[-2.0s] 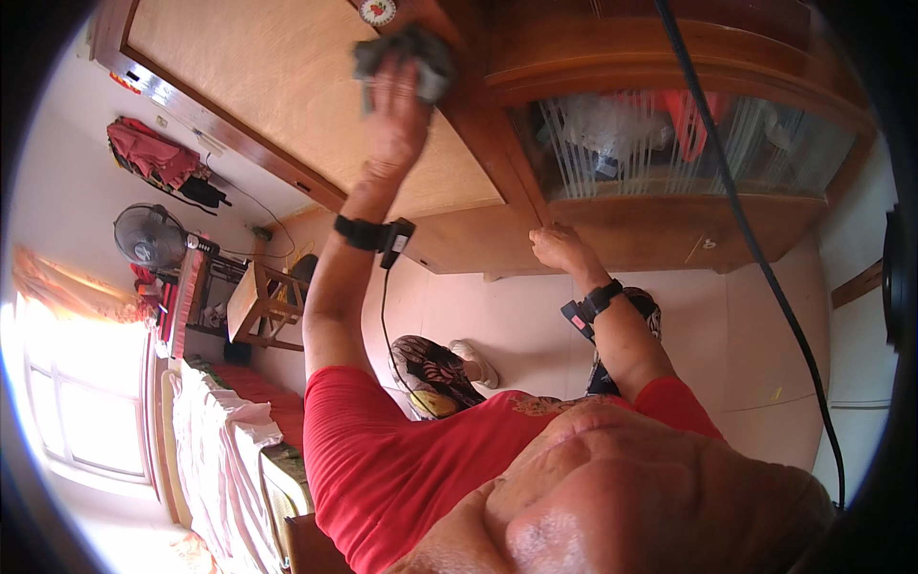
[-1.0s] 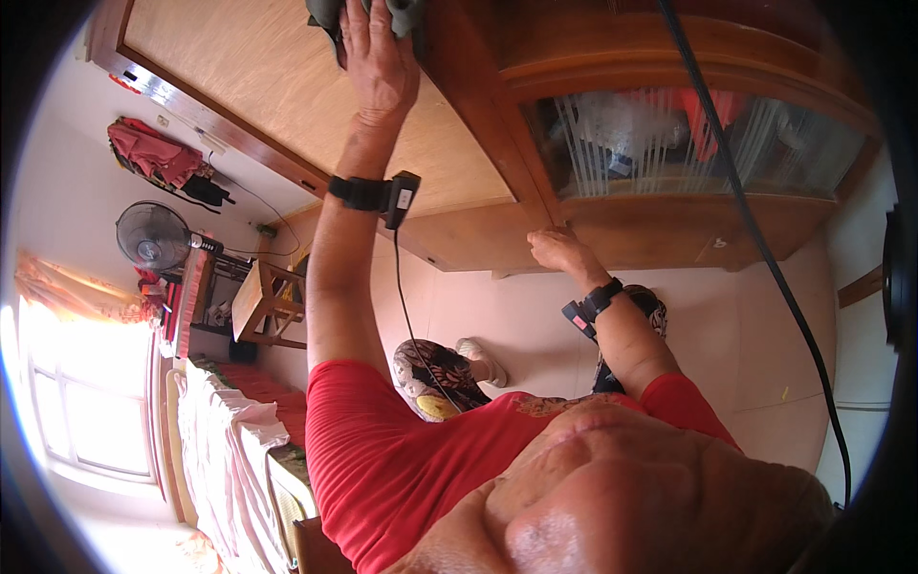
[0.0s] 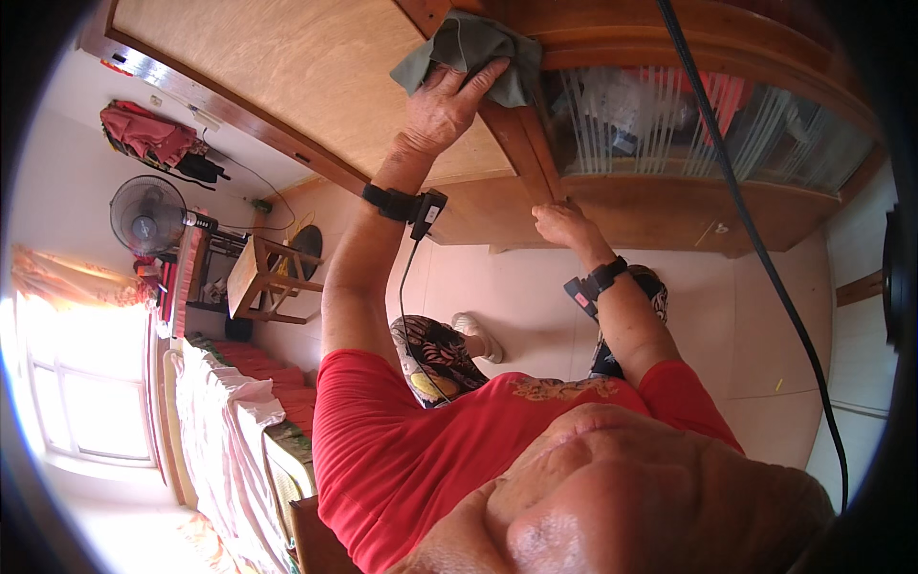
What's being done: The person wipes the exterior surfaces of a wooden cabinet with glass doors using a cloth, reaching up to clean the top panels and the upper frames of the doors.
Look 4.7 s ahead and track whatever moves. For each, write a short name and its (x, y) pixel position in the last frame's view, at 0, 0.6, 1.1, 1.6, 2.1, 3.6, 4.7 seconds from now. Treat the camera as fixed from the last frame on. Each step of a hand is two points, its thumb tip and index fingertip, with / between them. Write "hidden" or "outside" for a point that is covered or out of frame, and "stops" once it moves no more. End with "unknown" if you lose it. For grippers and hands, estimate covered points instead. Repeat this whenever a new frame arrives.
gray-green cloth: (469, 57) (470, 33) (429, 30) (511, 126) (473, 164) (553, 204) (508, 208)
left hand: (470, 85)/(504, 59) (472, 64)/(491, 23) (461, 35)/outside (518, 151)/(517, 124) (448, 161)/(461, 153) (531, 179)/(530, 172) (485, 195)/(483, 190)
right hand: (542, 221)/(541, 222) (541, 224)/(540, 225) (546, 219)/(546, 222) (560, 224)/(558, 223) (575, 235)/(571, 236) (584, 232)/(583, 234) (574, 228)/(575, 233)

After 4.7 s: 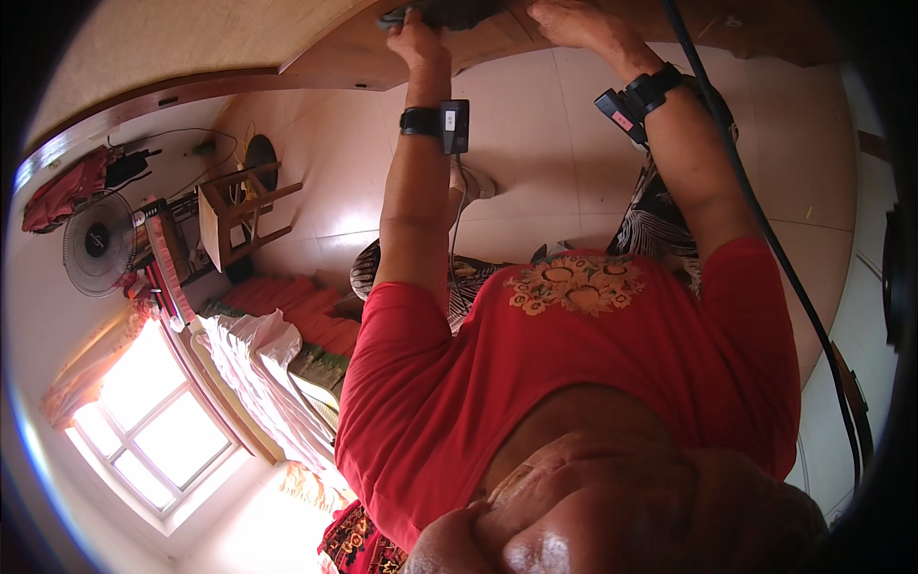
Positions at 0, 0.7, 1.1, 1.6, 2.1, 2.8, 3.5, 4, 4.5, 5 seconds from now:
gray-green cloth: (448, 13) (428, 18) (416, 24) (301, 71) (460, 48) (377, 73) (523, 42) (329, 44) (496, 24) outside
left hand: (409, 8)/(406, 3) outside/(392, 4) (392, 1)/outside (296, 66)/(287, 73) (456, 58)/(445, 55) (374, 92)/(355, 87) (493, 34)/(498, 23) (301, 50)/(313, 34) (450, 15)/(461, 6) outside
right hand: (547, 14)/(549, 20) (551, 15)/(564, 24) (557, 22)/(575, 33) outside/(593, 14) (555, 14)/(569, 23) (565, 35)/(573, 37) (555, 24)/(545, 20) (553, 20)/(555, 27) (574, 13)/(574, 20) (560, 3)/outside

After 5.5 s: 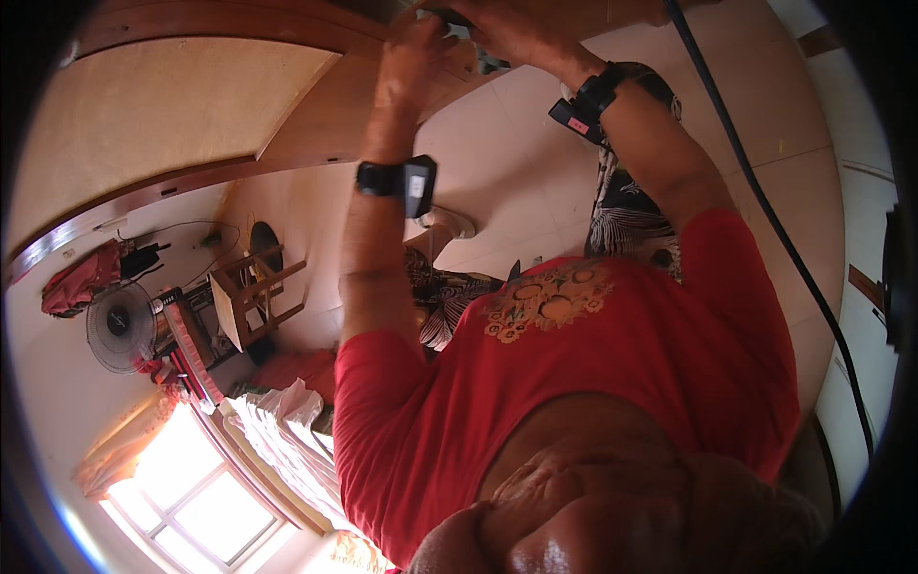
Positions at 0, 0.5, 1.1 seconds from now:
gray-green cloth: (462, 29) (474, 11) outside
left hand: (446, 42)/(443, 23) (250, 165)/(246, 140) (394, 177)/(385, 165)
right hand: (463, 34)/(449, 8) (484, 7)/outside outside

